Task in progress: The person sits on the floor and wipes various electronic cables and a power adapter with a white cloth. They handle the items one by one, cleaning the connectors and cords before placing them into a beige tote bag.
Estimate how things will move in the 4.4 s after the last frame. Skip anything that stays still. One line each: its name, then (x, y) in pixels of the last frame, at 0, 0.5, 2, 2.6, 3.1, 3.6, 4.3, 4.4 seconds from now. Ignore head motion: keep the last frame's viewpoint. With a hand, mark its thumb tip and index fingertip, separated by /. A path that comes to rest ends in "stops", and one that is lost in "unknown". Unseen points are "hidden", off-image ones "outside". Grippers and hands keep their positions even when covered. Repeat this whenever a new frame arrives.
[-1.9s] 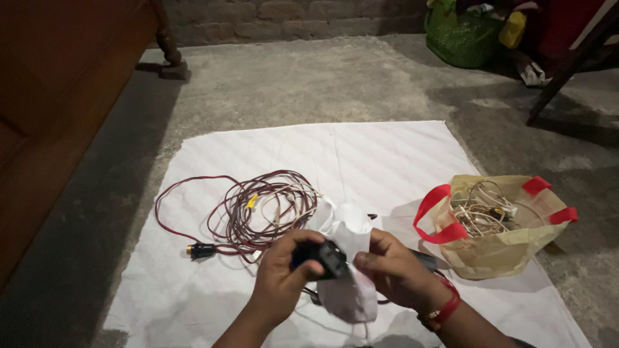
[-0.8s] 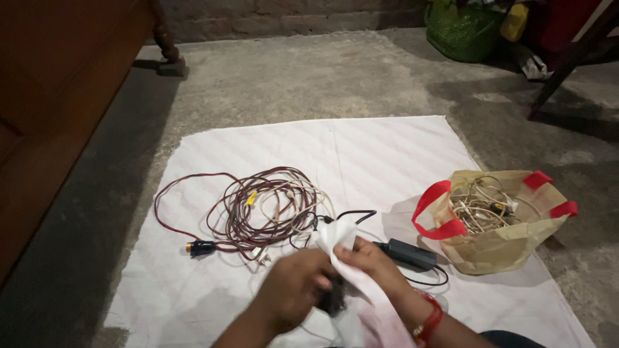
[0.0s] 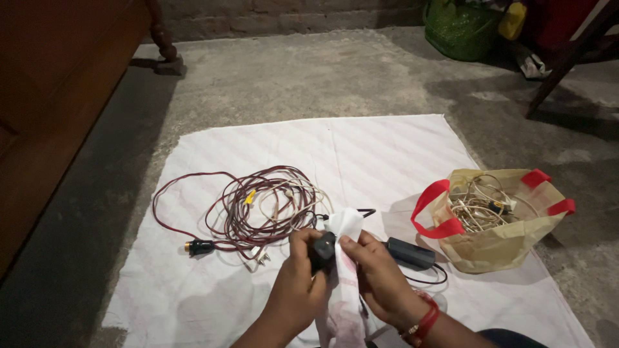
black plug-in charger with cord: (322, 251) (303, 233) (178, 213) (309, 283) (284, 253) (199, 222) (215, 212) (215, 213)
white cloth with pink print: (344, 276) (342, 271) (353, 235) (358, 235) (355, 235) (354, 228) (367, 250) (370, 245)
left hand: (319, 272)/(314, 237) (302, 253)/(300, 213) (167, 191)/(159, 187) (313, 313)/(312, 288) (303, 277)/(305, 256) (197, 209)/(191, 190) (231, 216)/(219, 198) (226, 220)/(217, 198)
right hand: (346, 240)/(334, 236) (339, 257)/(335, 239) (349, 252)/(339, 247) (354, 257)/(339, 243) (342, 250)/(335, 243) (351, 239)/(343, 234) (378, 254)/(364, 250) (380, 249)/(364, 243)

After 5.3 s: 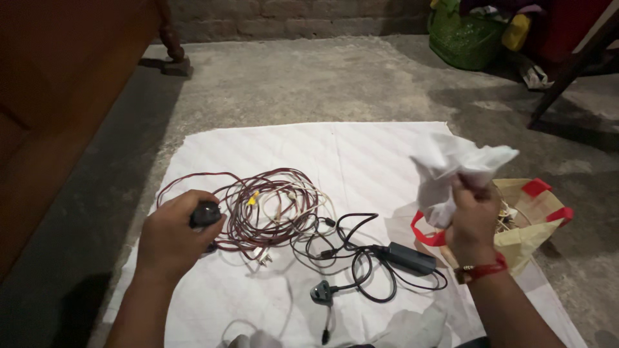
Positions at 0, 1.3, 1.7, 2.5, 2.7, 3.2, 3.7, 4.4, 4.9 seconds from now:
black plug-in charger with cord: (204, 215) (169, 205) (140, 221) (290, 286) (268, 266) (168, 218) (132, 217) (292, 258) (300, 263)
white cloth with pink print: (453, 172) (361, 246) (360, 277) (325, 273) (331, 287) (365, 243) (366, 227) (339, 253) (343, 252)
left hand: (223, 219)/(211, 200) (201, 206)/(189, 193) (150, 215)/(146, 197) (308, 320)/(310, 294) (287, 302)/(287, 276) (184, 211)/(179, 198) (142, 201)/(134, 189) (305, 282)/(306, 249) (317, 290)/(311, 268)
right hand: (452, 180)/(454, 170) (380, 227)/(363, 219) (358, 249)/(350, 251) (312, 298)/(300, 276) (337, 280)/(320, 267) (369, 235)/(354, 214) (371, 227)/(365, 220) (345, 248)/(339, 237) (346, 249)/(340, 236)

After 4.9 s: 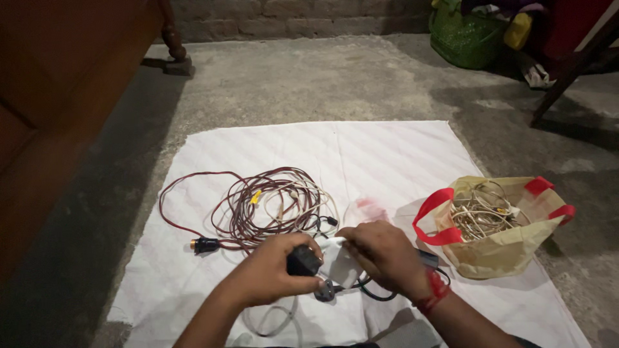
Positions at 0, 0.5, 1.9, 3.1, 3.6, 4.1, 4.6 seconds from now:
black plug-in charger with cord: (303, 261) (141, 204) (254, 230) (282, 235) (270, 237) (284, 271) (283, 281)
white cloth with pink print: (346, 249) (382, 222) (368, 314) stops
left hand: (319, 287)/(314, 266) (171, 206)/(162, 195) (284, 237)/(274, 224) (304, 240)/(299, 221) (283, 236)/(274, 214) (294, 273)/(284, 257) (292, 279)/(277, 264)
right hand: (348, 247)/(342, 234) (392, 210)/(385, 202) (333, 271)/(328, 274) (358, 257)/(352, 251) (392, 218)/(385, 205) (407, 201)/(398, 198) (389, 207)/(380, 191)

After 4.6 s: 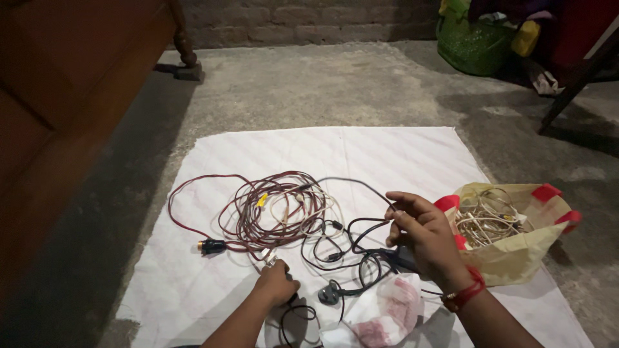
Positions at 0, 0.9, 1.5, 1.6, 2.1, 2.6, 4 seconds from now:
black plug-in charger with cord: (289, 285) (291, 316) (291, 312) (293, 320) (290, 319) (276, 323) (331, 263)
left hand: (298, 284)/(283, 268) (339, 262)/(350, 271) (320, 246)/(322, 247) (335, 271)/(340, 290) (321, 231)/(326, 240) (321, 253)/(312, 287) (332, 246)/(346, 244)
right hand: (397, 213)/(388, 197) (394, 217)/(384, 212) (345, 257)/(339, 255) (352, 254)/(347, 250) (313, 303)/(302, 287) (326, 280)/(323, 269) (333, 253)/(324, 265)

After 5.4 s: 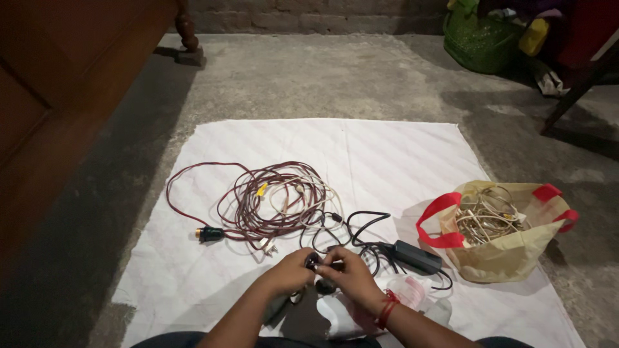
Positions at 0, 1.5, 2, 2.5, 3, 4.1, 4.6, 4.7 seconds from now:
black plug-in charger with cord: (314, 266) (330, 254) (345, 253) (358, 254) (491, 166) (484, 219) (497, 230) (497, 230)
left hand: (314, 277)/(318, 266) (330, 249)/(317, 222) (343, 290)/(327, 213) (361, 303)/(339, 219) (359, 291)/(342, 219) (357, 293)/(349, 226) stops
right hand: (320, 271)/(326, 267) (333, 249)/(338, 225) (333, 257)/(329, 230) (333, 252)/(330, 229) (458, 177)/(467, 156) (483, 221)/(469, 204) (455, 255)/(458, 253) (453, 254)/(460, 254)

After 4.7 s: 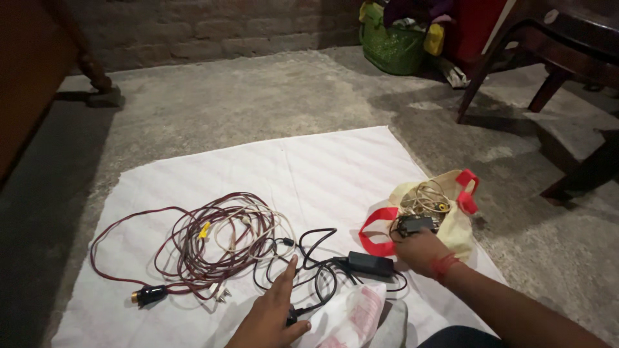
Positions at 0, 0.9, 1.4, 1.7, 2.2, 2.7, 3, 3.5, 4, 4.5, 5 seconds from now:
thin white cable: (251, 230) (251, 230) (251, 230) (251, 230) (245, 230) (299, 287) (308, 260) (313, 274) (293, 271) (284, 226) (276, 210)
left hand: (308, 326)/(291, 257) (306, 330)/(290, 260) (301, 330)/(292, 267) (300, 328)/(295, 275) (264, 271)/(258, 238) (301, 344)/(303, 312) (285, 320)/(279, 294) (256, 295)/(237, 253) (278, 292)/(272, 259) (226, 257)/(223, 263) (160, 250)/(152, 270)
right hand: (399, 256)/(405, 253) (465, 239)/(458, 234) (472, 245)/(457, 231) (391, 286)/(380, 272) (321, 345)/(310, 335) (299, 274)/(287, 282) (319, 262)/(307, 271) (347, 270)/(335, 281) (308, 270)/(296, 276) (345, 205)/(336, 211) (379, 186)/(369, 189)

